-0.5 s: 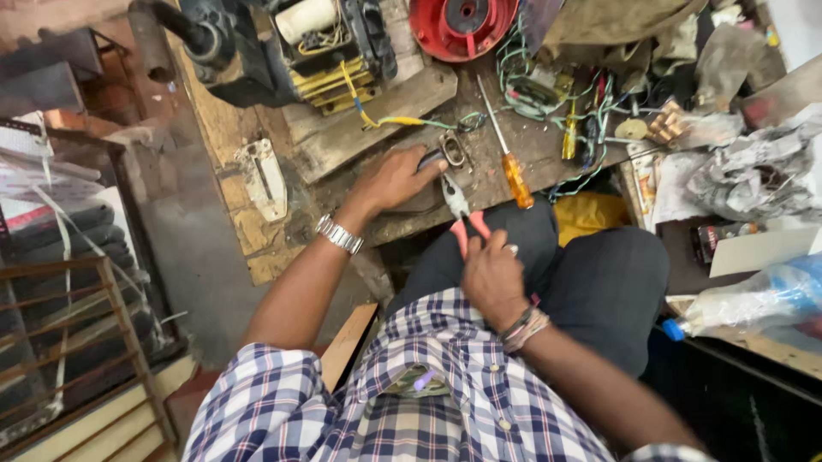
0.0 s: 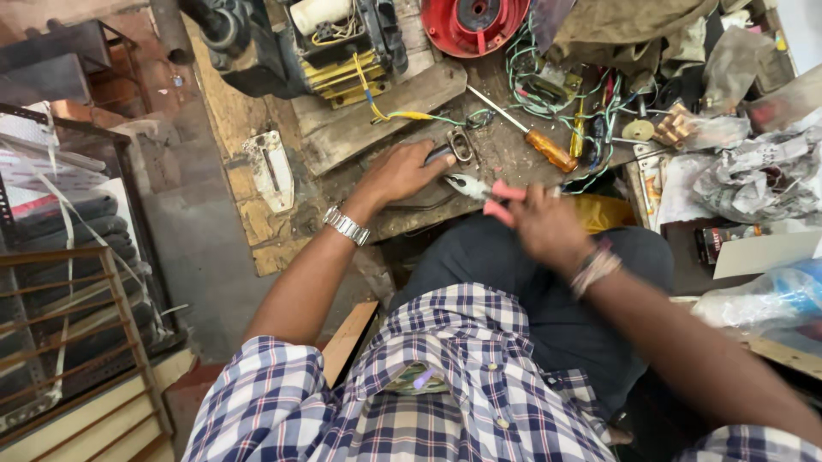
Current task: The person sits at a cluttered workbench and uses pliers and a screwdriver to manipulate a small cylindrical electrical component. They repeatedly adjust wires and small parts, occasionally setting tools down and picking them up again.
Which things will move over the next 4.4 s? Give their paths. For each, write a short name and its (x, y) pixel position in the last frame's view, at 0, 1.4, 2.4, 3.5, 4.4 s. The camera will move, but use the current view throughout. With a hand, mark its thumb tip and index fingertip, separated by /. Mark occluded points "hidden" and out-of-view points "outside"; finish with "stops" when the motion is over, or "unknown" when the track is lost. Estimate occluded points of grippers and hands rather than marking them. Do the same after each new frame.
pink-handled pliers: (492, 196) (462, 221) (486, 206) (471, 215) (487, 206)
left hand: (451, 160)/(429, 160) (452, 163)/(429, 161) (452, 161)/(430, 160) (453, 163)/(429, 164) (436, 182)/(433, 160)
right hand: (517, 216)/(521, 206) (472, 257)/(478, 250) (509, 234)/(500, 207) (477, 255)/(485, 246) (505, 230)/(513, 224)

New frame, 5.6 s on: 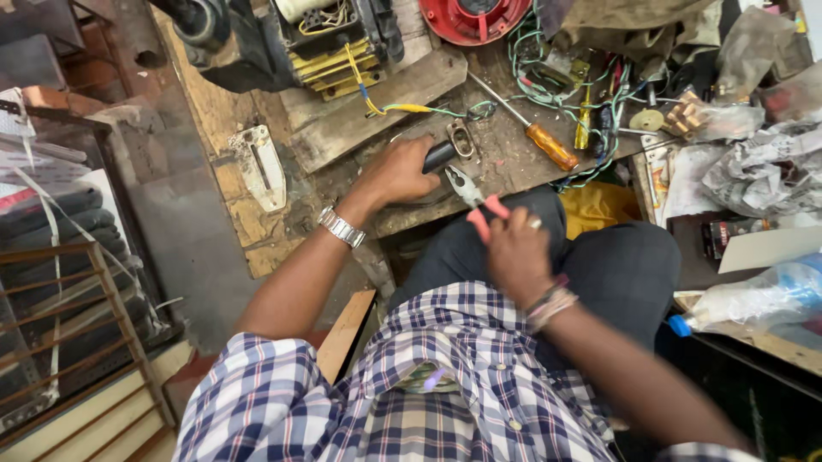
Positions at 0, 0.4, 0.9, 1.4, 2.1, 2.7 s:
pink-handled pliers: (477, 204) (487, 196) (487, 199) (473, 206) (549, 204) (544, 129)
left hand: (431, 179)/(425, 158) (430, 178)/(425, 157) (431, 179)/(427, 157) (429, 171)/(425, 149) (452, 182)/(433, 163) (436, 178)/(434, 165)
right hand: (491, 237)/(501, 234) (512, 219)/(504, 195) (506, 225)/(513, 217) (491, 249)/(485, 215) (532, 249)/(534, 206) (560, 163)/(557, 123)

